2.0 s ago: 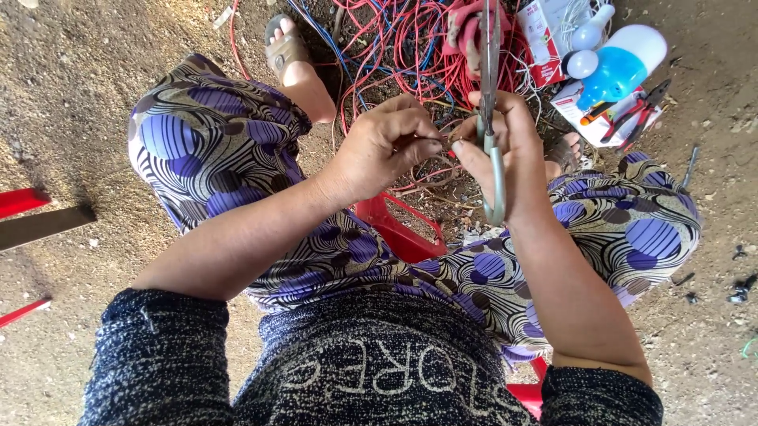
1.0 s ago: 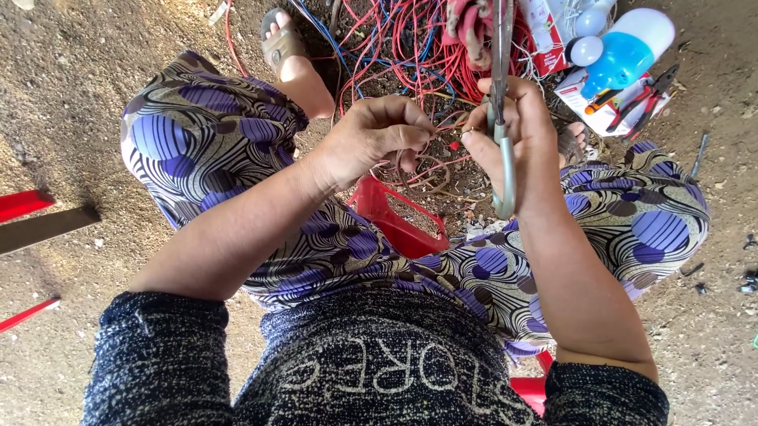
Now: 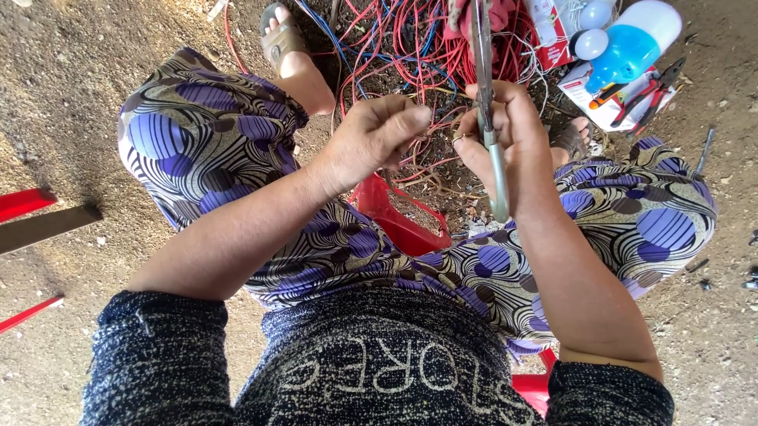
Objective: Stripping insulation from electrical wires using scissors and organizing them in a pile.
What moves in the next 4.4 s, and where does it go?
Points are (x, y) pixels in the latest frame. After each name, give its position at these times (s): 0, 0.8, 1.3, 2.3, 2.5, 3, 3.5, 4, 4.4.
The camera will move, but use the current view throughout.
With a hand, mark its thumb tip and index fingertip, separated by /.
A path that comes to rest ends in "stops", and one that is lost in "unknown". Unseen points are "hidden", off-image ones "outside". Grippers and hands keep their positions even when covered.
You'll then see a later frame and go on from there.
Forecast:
large scissors with grey handles: (487, 112) (462, 123) (469, 116) (447, 131) (456, 141) (660, 72) (577, 143) (512, 207) (490, 181)
thin brownish electrical wire: (441, 124) (430, 129) (434, 128) (428, 127) (398, 152) (400, 71) (382, 98) (63, 132) outside
left hand: (421, 117)/(419, 136) (416, 113)/(418, 127) (419, 113)/(420, 126) (417, 116)/(419, 119) (352, 72)/(374, 61) outside outside (86, 105)/(115, 113) (254, 92)/(262, 86)
right hand: (458, 141)/(472, 92) (442, 150)/(449, 103) (444, 148)/(454, 101) (442, 152)/(440, 113) (448, 164)/(453, 134) (613, 86)/(649, 37) (547, 138)/(576, 94) (482, 219)/(526, 173) (464, 195)/(496, 160)

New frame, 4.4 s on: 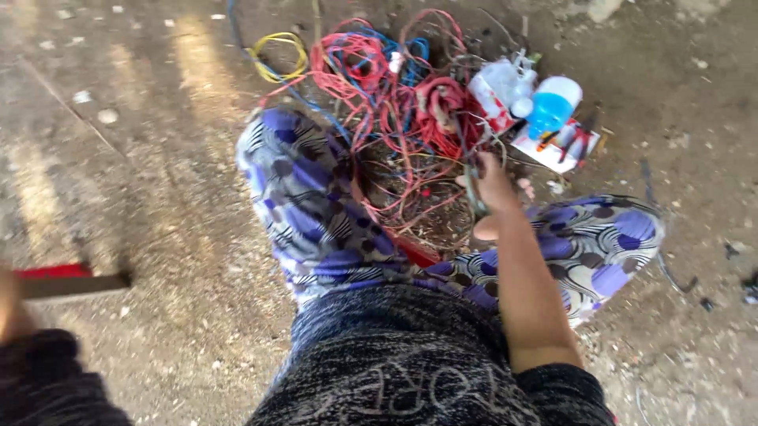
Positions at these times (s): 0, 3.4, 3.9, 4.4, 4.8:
large scissors with grey handles: (468, 166) (454, 148) stops
thin brownish electrical wire: (71, 109) hidden (456, 103) (453, 87) (464, 98)
left hand: (320, 92)/(324, 90) (416, 43)/(414, 37) (457, 97)/(455, 96) (439, 70)/(440, 75) (468, 89)/(467, 98)
right hand: (452, 180)/(471, 158) (374, 147)/(375, 121) (451, 120)/(461, 87) (471, 103)/(467, 94) (468, 103)/(467, 99)

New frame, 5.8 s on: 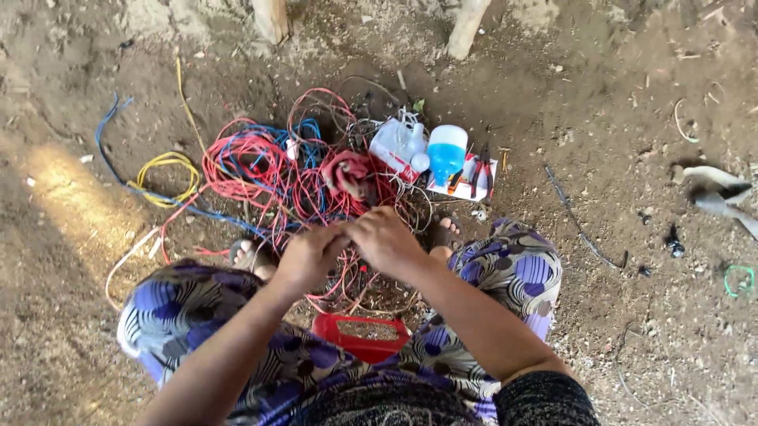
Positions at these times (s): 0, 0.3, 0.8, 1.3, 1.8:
thin brownish electrical wire: (346, 234) (345, 236) (333, 216) (219, 241) (239, 231)
left hand: (346, 241)/(345, 236) (334, 249)/(336, 248) (175, 207)/(177, 199) (145, 215)/(133, 215) (204, 209)/(201, 200)
right hand: (352, 239)/(347, 233) (368, 254)/(366, 254) (482, 204)/(486, 180) (492, 245)/(505, 228) (494, 227)/(500, 220)

